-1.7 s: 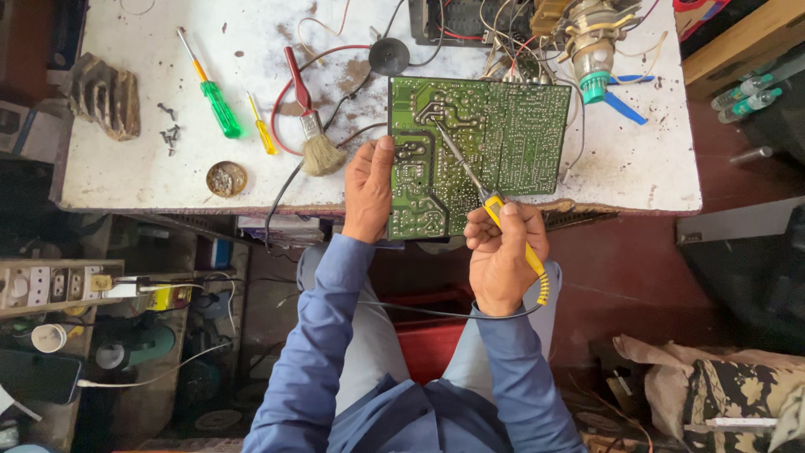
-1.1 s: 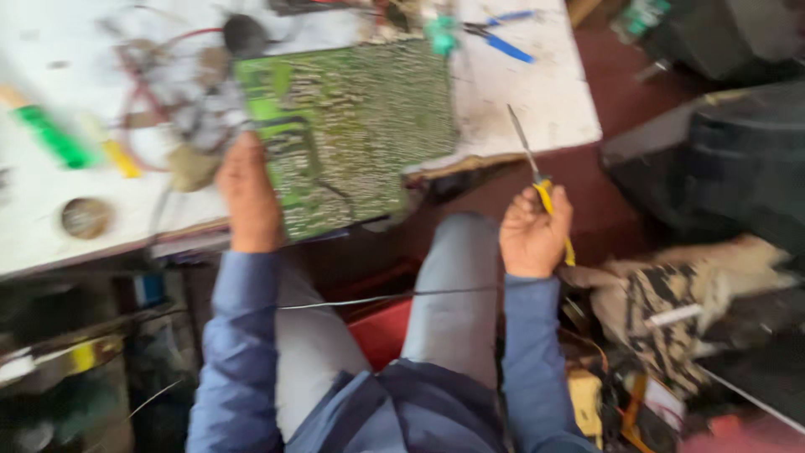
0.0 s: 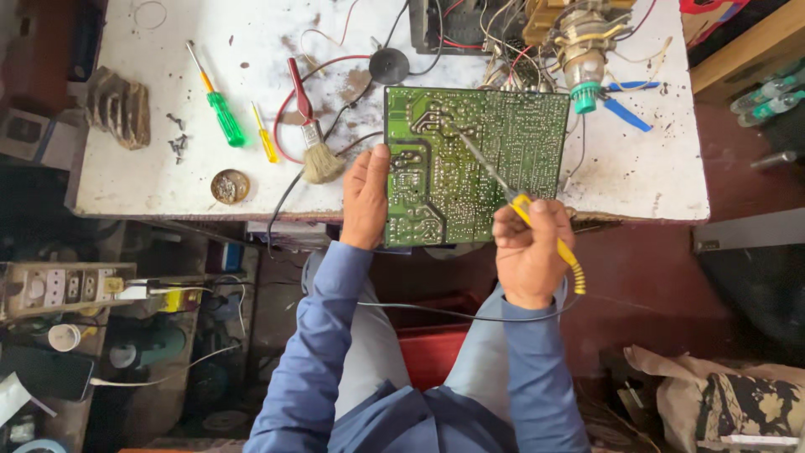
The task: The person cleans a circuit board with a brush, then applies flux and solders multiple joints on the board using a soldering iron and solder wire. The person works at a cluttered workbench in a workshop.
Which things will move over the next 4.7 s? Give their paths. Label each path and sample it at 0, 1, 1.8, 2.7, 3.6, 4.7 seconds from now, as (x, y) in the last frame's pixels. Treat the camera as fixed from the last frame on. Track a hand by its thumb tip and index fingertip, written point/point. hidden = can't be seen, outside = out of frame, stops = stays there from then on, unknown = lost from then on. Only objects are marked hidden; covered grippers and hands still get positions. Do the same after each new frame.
yellow-handled soldering iron: (519, 204) (500, 200) (496, 202) (616, 253) (527, 235) (486, 201)
right hand: (541, 206)/(533, 206) (520, 202)/(508, 203) (516, 203)/(504, 204) (636, 260)/(616, 255) (538, 244)/(541, 230) (498, 205)/(497, 195)

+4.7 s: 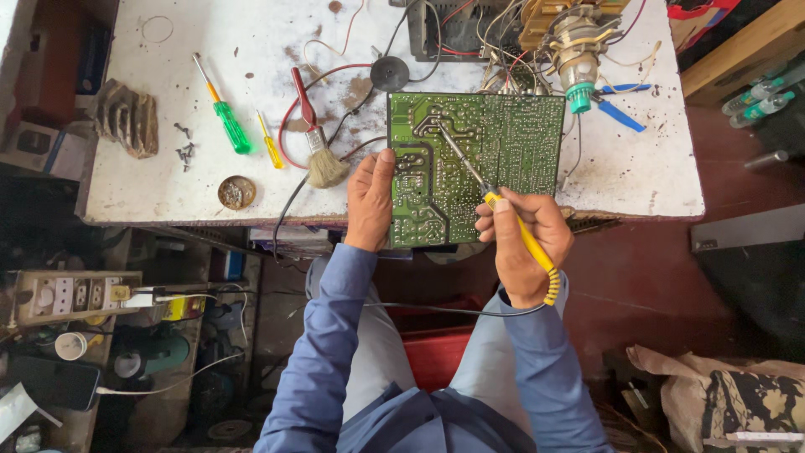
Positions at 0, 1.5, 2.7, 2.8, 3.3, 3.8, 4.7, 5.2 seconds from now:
yellow-handled soldering iron: (493, 200) (622, 256) (492, 207) (487, 206) (488, 208) (488, 209) (621, 245) (530, 203)
right hand: (505, 204)/(504, 193) (642, 262)/(624, 255) (513, 209)/(507, 206) (507, 209)/(501, 205) (501, 211)/(499, 204) (508, 210)/(501, 209) (643, 252)/(625, 248) (551, 207)/(541, 204)

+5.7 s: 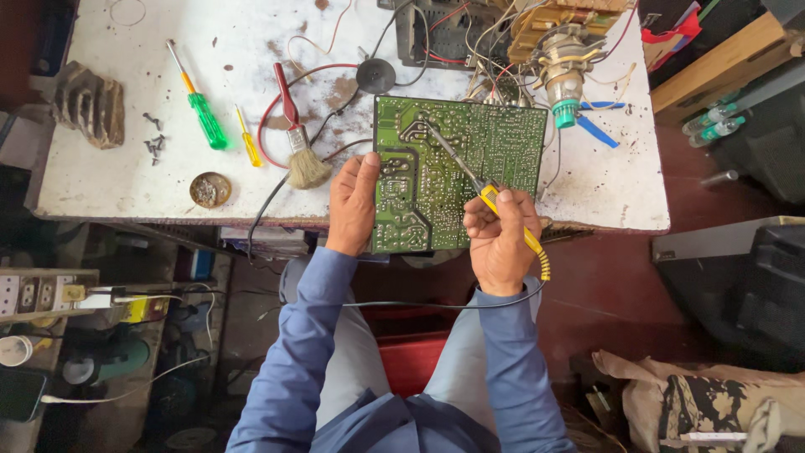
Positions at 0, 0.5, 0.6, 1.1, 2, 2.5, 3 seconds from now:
yellow-handled soldering iron: (489, 195) (482, 197) (482, 197) (483, 197) (526, 220) (603, 265) (548, 236)
green circuit board: (454, 171) (452, 171) (453, 170) (453, 171) (450, 172) (436, 167) (443, 172)
left hand: (370, 159)/(388, 162) (368, 158)/(385, 157) (368, 158)/(386, 158) (369, 159)/(386, 161) (365, 160)/(381, 163) (358, 156)/(378, 161) (355, 160)/(371, 165)
right hand: (509, 194)/(497, 196) (503, 196)/(487, 197) (502, 197)/(488, 198) (503, 197)/(492, 197) (548, 223)/(533, 222) (622, 273)/(608, 264) (571, 239)/(555, 241)

